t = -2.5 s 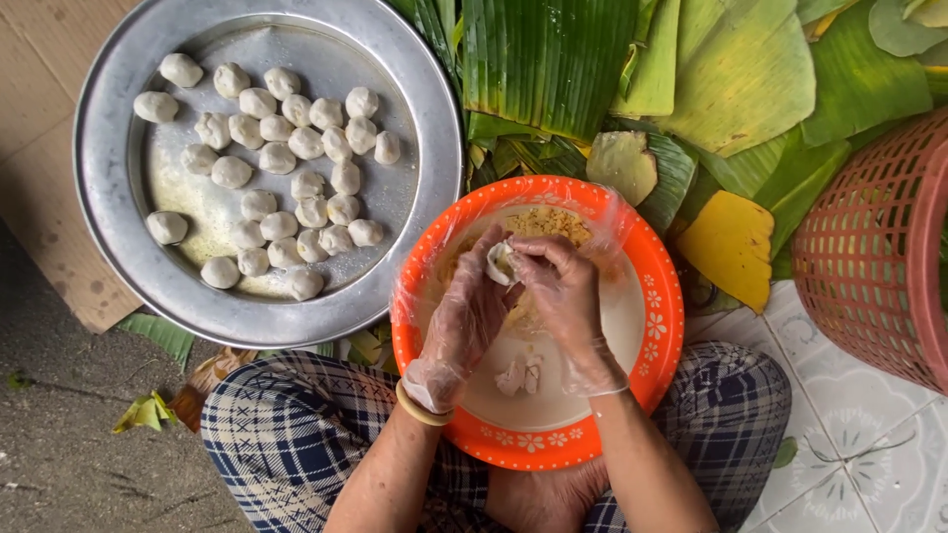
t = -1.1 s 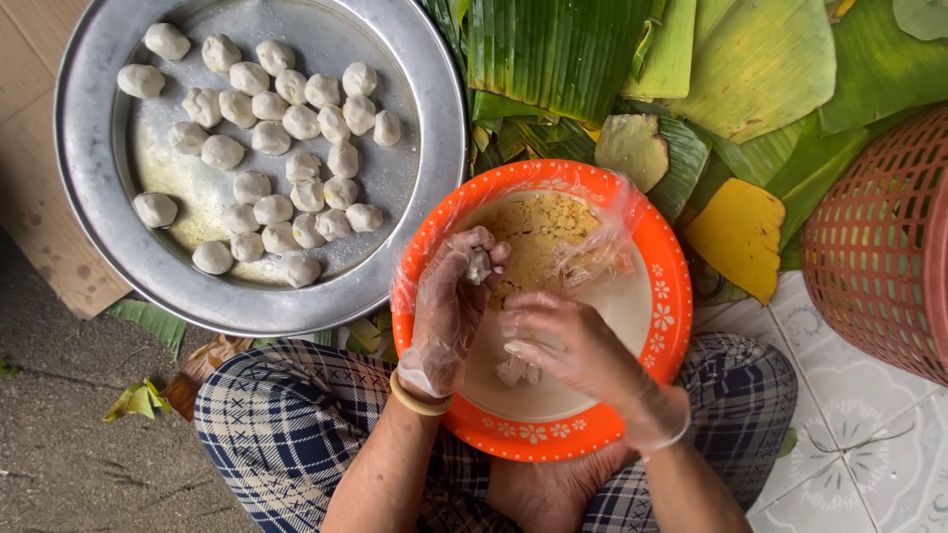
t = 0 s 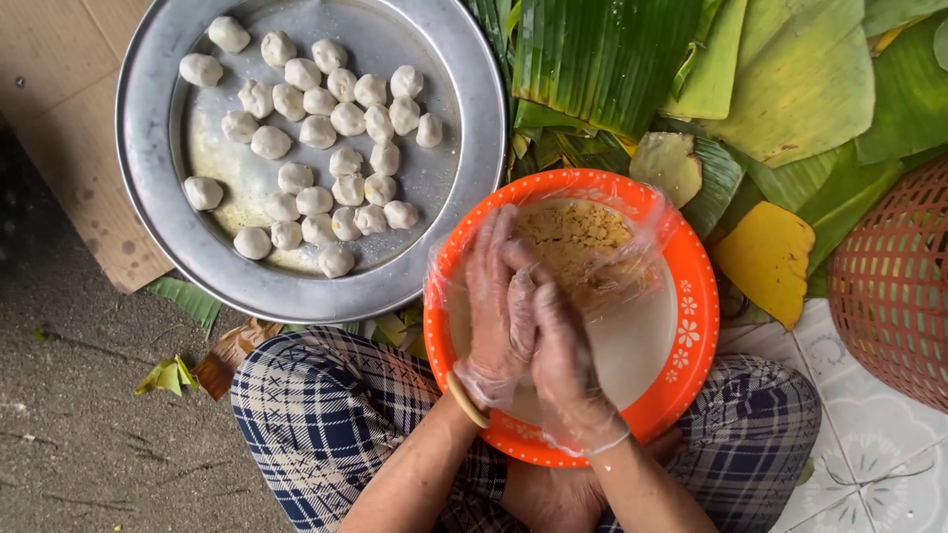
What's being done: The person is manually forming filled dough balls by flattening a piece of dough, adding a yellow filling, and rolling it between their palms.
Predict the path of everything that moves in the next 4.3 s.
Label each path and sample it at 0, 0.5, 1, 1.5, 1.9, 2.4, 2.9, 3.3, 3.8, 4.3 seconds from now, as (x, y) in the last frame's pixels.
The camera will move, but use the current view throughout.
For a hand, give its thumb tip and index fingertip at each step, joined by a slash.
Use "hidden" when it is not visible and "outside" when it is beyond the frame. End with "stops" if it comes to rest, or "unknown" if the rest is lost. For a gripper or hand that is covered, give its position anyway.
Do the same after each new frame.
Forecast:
white dough ball: hidden (548, 207) (423, 165) stops
white dough ball: (546, 369) (546, 369) (554, 349) (562, 328) (555, 321) (525, 292) (463, 264) (473, 256) (521, 268) (510, 265)
left hand: (521, 279)/(512, 216) (397, 233)/(423, 212) (517, 342)/(517, 330) (568, 340)/(566, 316) (546, 328)/(545, 295) (537, 307)/(526, 277) (463, 254)/(463, 264) (474, 255)/(477, 247) (495, 264)/(501, 236) (500, 266)/(501, 249)
right hand: (536, 287)/(514, 262) (598, 175)/(561, 186) (528, 372)/(534, 373) (558, 331)/(559, 321) (555, 319)/(551, 298) (550, 319)/(552, 283) (536, 258)/(520, 235) (511, 253)/(504, 260) (535, 284)/(537, 257) (527, 283)/(527, 267)

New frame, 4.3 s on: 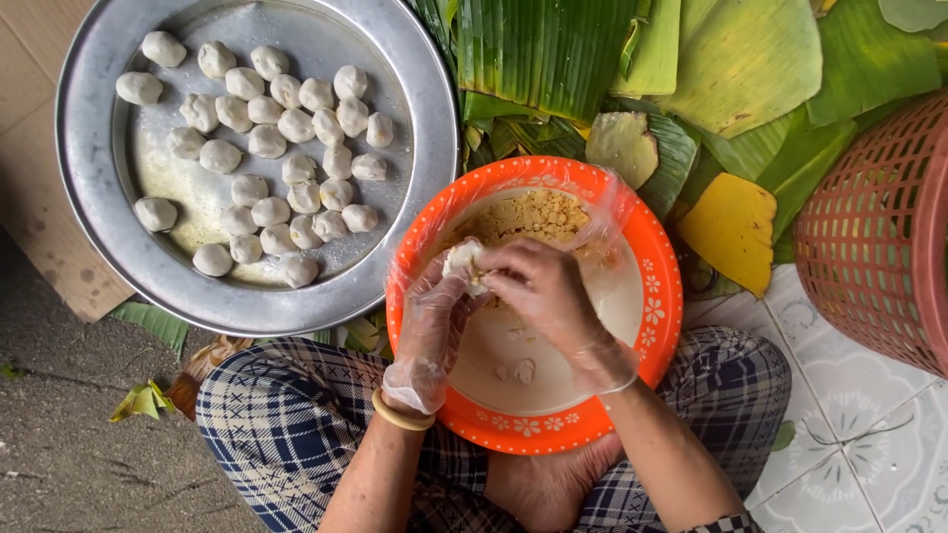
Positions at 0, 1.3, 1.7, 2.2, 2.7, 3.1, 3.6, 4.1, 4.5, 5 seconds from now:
white dough ball: (465, 262) (488, 290) (496, 280) (490, 281) (484, 283) (471, 280) (489, 295) (584, 301) (576, 307) (566, 314)
left hand: (460, 263)/(462, 245) (474, 251)/(487, 219) (476, 253)/(491, 247) (480, 274)/(491, 246) (471, 272)/(471, 242) (468, 270)/(474, 250) (466, 278)/(493, 256) (476, 271)/(486, 252) (539, 302)/(513, 223) (526, 258)/(519, 199)
right hand: (490, 278)/(488, 262) (488, 285)/(493, 267) (500, 281)/(494, 266) (496, 290)/(497, 265) (500, 296)/(501, 264) (491, 302)/(477, 290) (486, 306)/(486, 295) (602, 248)/(567, 282) (543, 289)/(509, 269) (581, 260)/(549, 281)

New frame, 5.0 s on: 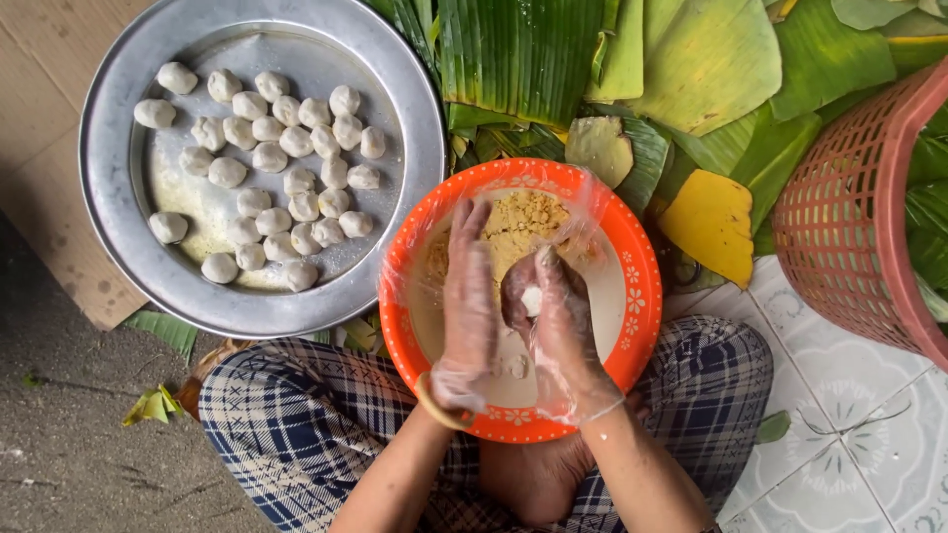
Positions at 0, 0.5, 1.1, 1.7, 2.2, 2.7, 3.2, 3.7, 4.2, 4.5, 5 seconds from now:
white dough ball: (532, 301) (493, 301) (482, 303) (464, 311) (537, 306) (439, 189) (374, 138) (294, 76) stops
left hand: (487, 247)/(485, 197) (487, 286)/(487, 268) (490, 306)/(492, 271) (460, 294)/(471, 274) (445, 281)/(421, 240) (237, 152)/(244, 125) (274, 170)/(284, 141) (368, 205)/(378, 184) (478, 235)/(489, 226) (482, 243)/(489, 237) (457, 267)/(468, 258)
right hand: (548, 253)/(521, 274) (499, 321)/(491, 270) (492, 314)/(482, 292) (510, 362)/(489, 343) (528, 263)/(511, 274) (410, 161)/(399, 148) (463, 338)/(450, 335) (515, 346)/(517, 338) (524, 370)/(515, 342) (494, 373)/(497, 371) (494, 369)/(483, 362)

